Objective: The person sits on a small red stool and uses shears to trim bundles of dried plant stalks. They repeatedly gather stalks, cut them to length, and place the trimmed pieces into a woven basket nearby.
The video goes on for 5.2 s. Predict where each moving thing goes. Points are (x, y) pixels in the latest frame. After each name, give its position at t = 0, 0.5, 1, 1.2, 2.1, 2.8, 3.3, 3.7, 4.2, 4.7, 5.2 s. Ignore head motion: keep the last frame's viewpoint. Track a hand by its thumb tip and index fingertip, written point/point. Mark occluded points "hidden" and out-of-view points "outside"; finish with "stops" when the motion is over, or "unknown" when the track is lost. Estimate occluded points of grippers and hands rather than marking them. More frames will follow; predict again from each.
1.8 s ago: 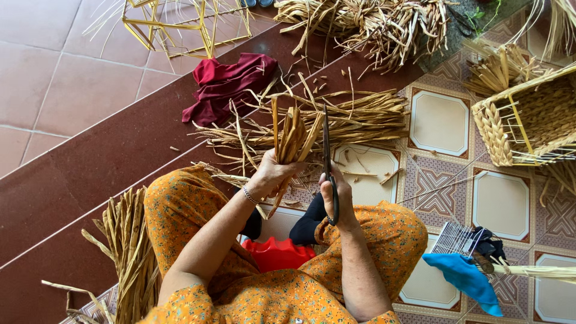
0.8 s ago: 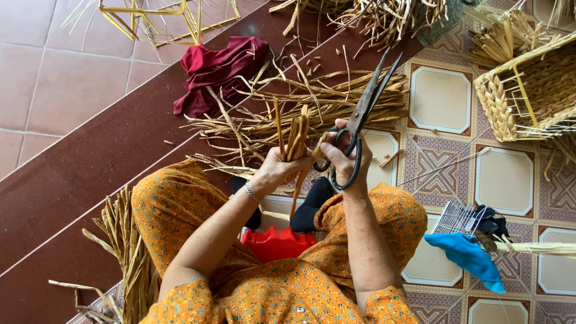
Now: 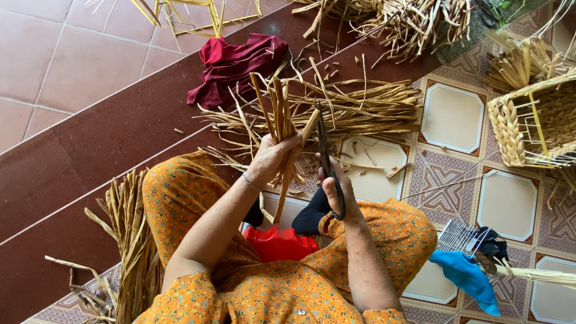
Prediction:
large black shears: (325, 160) (323, 165) (342, 156) (355, 150) (362, 146) (362, 147) (364, 136) (335, 153) (335, 176) stops
bundle of dried stalks: (283, 131) (286, 133) (291, 135) (305, 134) (330, 148) (315, 138) (297, 131) (281, 127) (283, 123) (290, 117) (312, 127)
left hand: (298, 137)/(300, 141) (301, 139)/(302, 143) (304, 142)/(306, 145) (313, 149)/(312, 141) (326, 173)/(323, 160) (310, 148)/(315, 129) (309, 145)/(309, 131) (296, 133)/(292, 112) (296, 135)/(298, 124) (302, 131)/(308, 117) (305, 145)/(312, 125)
right hand: (328, 181)/(318, 156) (322, 178)/(314, 165) (332, 171)/(327, 157) (332, 164)/(342, 147) (336, 155)/(345, 150) (343, 164)/(360, 127) (345, 146)/(367, 124) (332, 163)/(340, 148) (318, 136)/(307, 121) (321, 116)/(309, 112) (327, 111)/(321, 113)

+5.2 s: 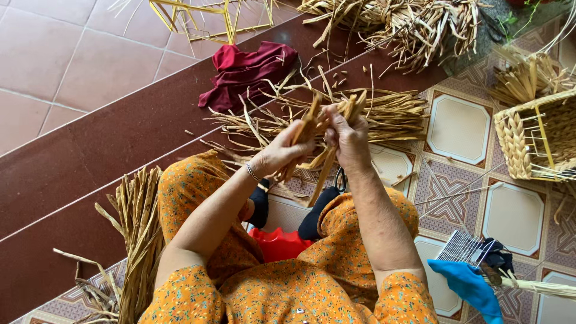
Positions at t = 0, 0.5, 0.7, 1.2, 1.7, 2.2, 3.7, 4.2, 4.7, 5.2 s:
large black shears: (340, 178) (340, 178) (340, 178) (340, 178) (340, 178) (340, 178) (340, 178) (341, 166) (373, 159) (347, 143)
bundle of dried stalks: (317, 128) (317, 119) (318, 121) (314, 121) (318, 89) (222, 77) (306, 119) (295, 103) (279, 97) (292, 107)
left hand: (309, 145)/(317, 126) (305, 125)/(308, 131) (311, 129)/(314, 136) (317, 143)/(322, 125) (331, 48)/(337, 49) outside/(84, 13) (299, 129)/(308, 123) (289, 110)/(295, 118) (281, 98)/(284, 97) (287, 114)/(292, 113)
right hand: (332, 112)/(326, 114) (325, 117)/(325, 113) (317, 122)/(317, 120) (312, 121)/(308, 98) (294, 133)/(297, 117) (323, 115)/(329, 104) (361, 121)/(370, 112) (335, 178)/(345, 173) (368, 159)/(365, 155) (338, 153)/(343, 135)

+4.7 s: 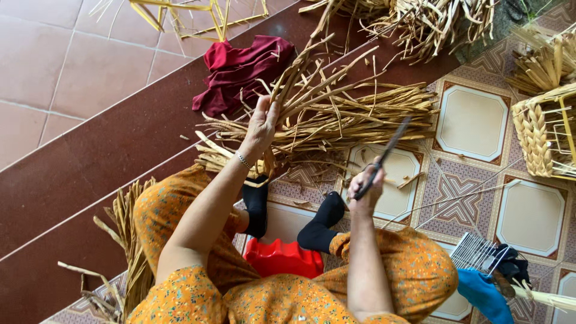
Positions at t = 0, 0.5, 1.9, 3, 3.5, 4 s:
large black shears: (378, 166) (347, 164) (370, 151) (359, 163) (380, 155) (385, 157)
bundle of dried stalks: (275, 103) (289, 114) (293, 132) (280, 123) (286, 133) (224, 93)
left hand: (277, 105)/(281, 104) (284, 122)/(289, 120) (289, 136)/(295, 135) (285, 135)/(284, 125) (287, 144)/(291, 133) (229, 88)/(231, 91)
right hand: (372, 166)/(370, 160) (337, 166)/(344, 143) (362, 159)/(358, 142) (356, 169)/(343, 159) (383, 159)/(362, 147) (406, 151)/(378, 146)

